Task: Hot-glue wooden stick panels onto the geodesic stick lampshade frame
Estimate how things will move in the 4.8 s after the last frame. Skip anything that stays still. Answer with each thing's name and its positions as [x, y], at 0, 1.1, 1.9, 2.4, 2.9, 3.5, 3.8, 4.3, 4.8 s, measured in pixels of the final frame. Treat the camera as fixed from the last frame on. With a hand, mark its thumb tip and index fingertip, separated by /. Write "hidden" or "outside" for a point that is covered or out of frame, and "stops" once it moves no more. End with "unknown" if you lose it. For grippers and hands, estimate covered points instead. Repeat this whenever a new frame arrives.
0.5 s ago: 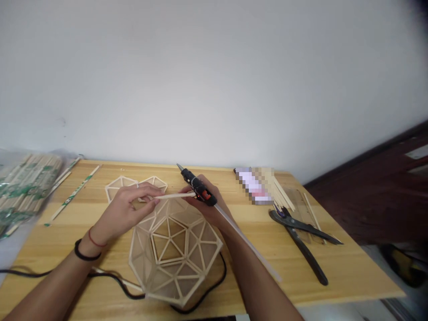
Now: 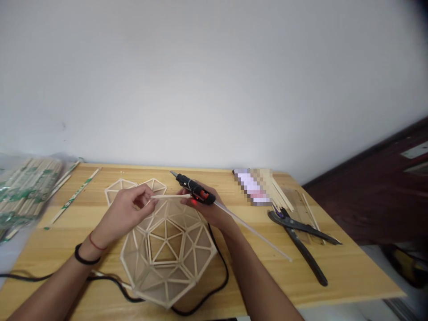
black hot glue gun: [195, 188] [204, 187] [193, 177] stops
geodesic stick lampshade frame: [169, 252] [167, 252] [167, 251] [168, 249] [168, 249] [167, 251] [167, 251] [169, 250] [170, 240]
pentagon stick panel: [171, 197] [171, 198] [172, 191] [166, 187] [165, 185] [169, 188] [149, 174] [151, 192] [153, 200]
left hand: [156, 201]/[153, 204] [154, 200]/[158, 199] [155, 194]/[157, 198] [151, 190]/[152, 196] [149, 189]/[151, 195] [151, 193]/[155, 197] [141, 183]/[143, 192] [149, 189]/[149, 178] [158, 214]/[169, 202]
right hand: [179, 200]/[183, 195] [204, 197]/[205, 192] [186, 195]/[187, 197] [180, 200]/[185, 192] [179, 198]/[180, 197] [182, 191]/[185, 197] [184, 192]/[184, 198] [179, 200]/[180, 202] [183, 193]/[184, 200]

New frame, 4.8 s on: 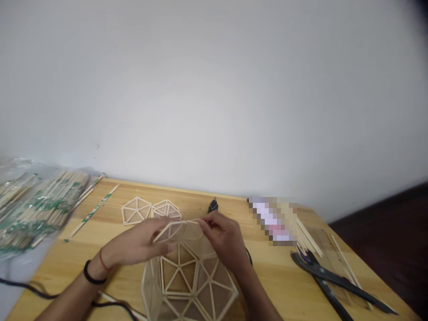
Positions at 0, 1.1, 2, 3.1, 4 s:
geodesic stick lampshade frame: [187, 272] [189, 300] [172, 295] [177, 294] [172, 292]
left hand: [176, 240]/[186, 228] [168, 268]/[189, 272] [160, 277]/[161, 282] [170, 282]/[166, 286] [166, 270]/[178, 280]
right hand: [200, 220]/[200, 227] [195, 226]/[198, 234] [191, 246]/[197, 254] [174, 253]/[179, 255] [198, 233]/[201, 240]

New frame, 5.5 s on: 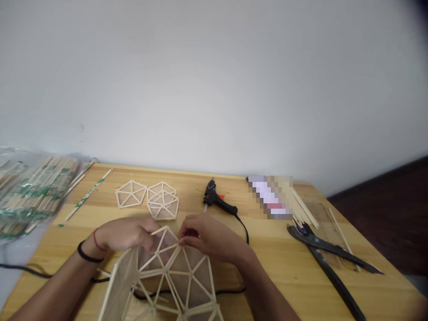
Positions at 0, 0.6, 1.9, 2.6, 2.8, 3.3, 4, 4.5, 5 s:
black hot glue gun: [215, 197] [215, 197] [215, 197] [215, 197] [215, 197] [215, 197] [215, 197] [216, 195] [224, 178]
geodesic stick lampshade frame: [163, 278] [154, 281] [163, 262] stops
right hand: [181, 244]/[181, 245] [212, 197]/[212, 200] [184, 207]/[182, 205] [193, 201]/[192, 188] [193, 201]/[193, 184] [195, 199]/[195, 188] [209, 186]/[202, 175] [220, 207]/[216, 196] [218, 182]/[211, 190]

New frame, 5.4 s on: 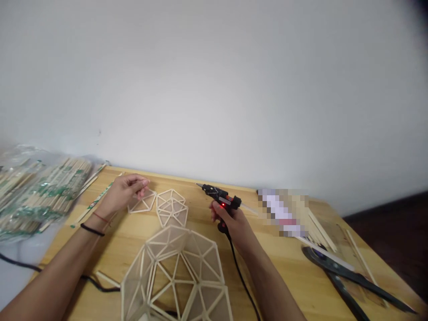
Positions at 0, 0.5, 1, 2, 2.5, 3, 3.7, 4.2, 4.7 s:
black hot glue gun: [221, 198] [217, 201] [216, 202] [214, 203] [212, 206] [215, 209] [220, 208] [217, 204] [221, 202]
geodesic stick lampshade frame: [175, 276] [175, 276] [175, 276] [175, 276] [175, 276] [173, 252] [187, 257] stops
pentagon stick panel: [173, 214] [173, 214] [173, 214] [173, 214] [173, 214] [173, 214] [173, 214] [172, 206] [173, 193]
left hand: [151, 182]/[148, 188] [146, 178]/[144, 184] [145, 178]/[139, 187] [99, 167]/[102, 169] [167, 229]/[175, 222] [168, 231]/[155, 242] [166, 198]/[174, 204] [166, 213]/[175, 188] [170, 197]/[169, 201]
right hand: [213, 202]/[209, 209] [209, 203]/[206, 211] [209, 204]/[205, 212] [206, 207]/[206, 216] [203, 209]/[206, 219] [203, 216]/[204, 224] [207, 213]/[208, 221] [205, 208]/[208, 221] [204, 205]/[207, 213]

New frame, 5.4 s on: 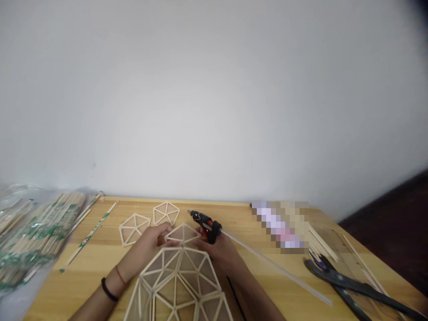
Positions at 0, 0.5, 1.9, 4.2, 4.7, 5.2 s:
black hot glue gun: [205, 225] [219, 217] [218, 223] [232, 221] stops
pentagon stick panel: [183, 235] [191, 230] hidden [188, 230] stops
pentagon stick panel: [134, 229] [137, 227] [177, 251] [199, 232] [196, 228] [196, 224]
left hand: [178, 242]/[175, 246] [136, 240]/[140, 210] [168, 232]/[175, 225] unknown
right hand: [194, 238]/[198, 236] [204, 225]/[208, 227] [196, 232]/[195, 213] [206, 227]/[213, 224] [206, 227]/[215, 225] [207, 226]/[218, 226]

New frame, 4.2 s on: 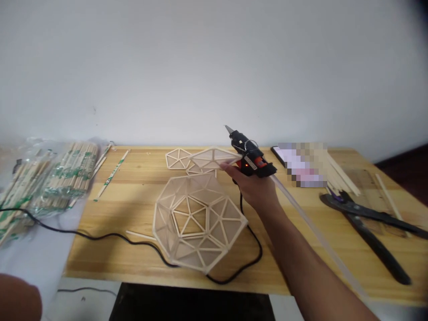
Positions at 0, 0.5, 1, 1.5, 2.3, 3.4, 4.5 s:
black hot glue gun: [249, 155] [246, 158] [246, 157] [242, 159] [230, 166] [231, 165] [227, 164]
pentagon stick panel: [214, 160] [210, 160] [210, 158] [205, 161] [200, 167] stops
right hand: [219, 164]/[226, 161] [218, 164]/[228, 162] [219, 163]/[231, 162] [215, 164]/[225, 162] [214, 172]/[222, 169] [215, 179]/[217, 170] [214, 173]/[217, 168]

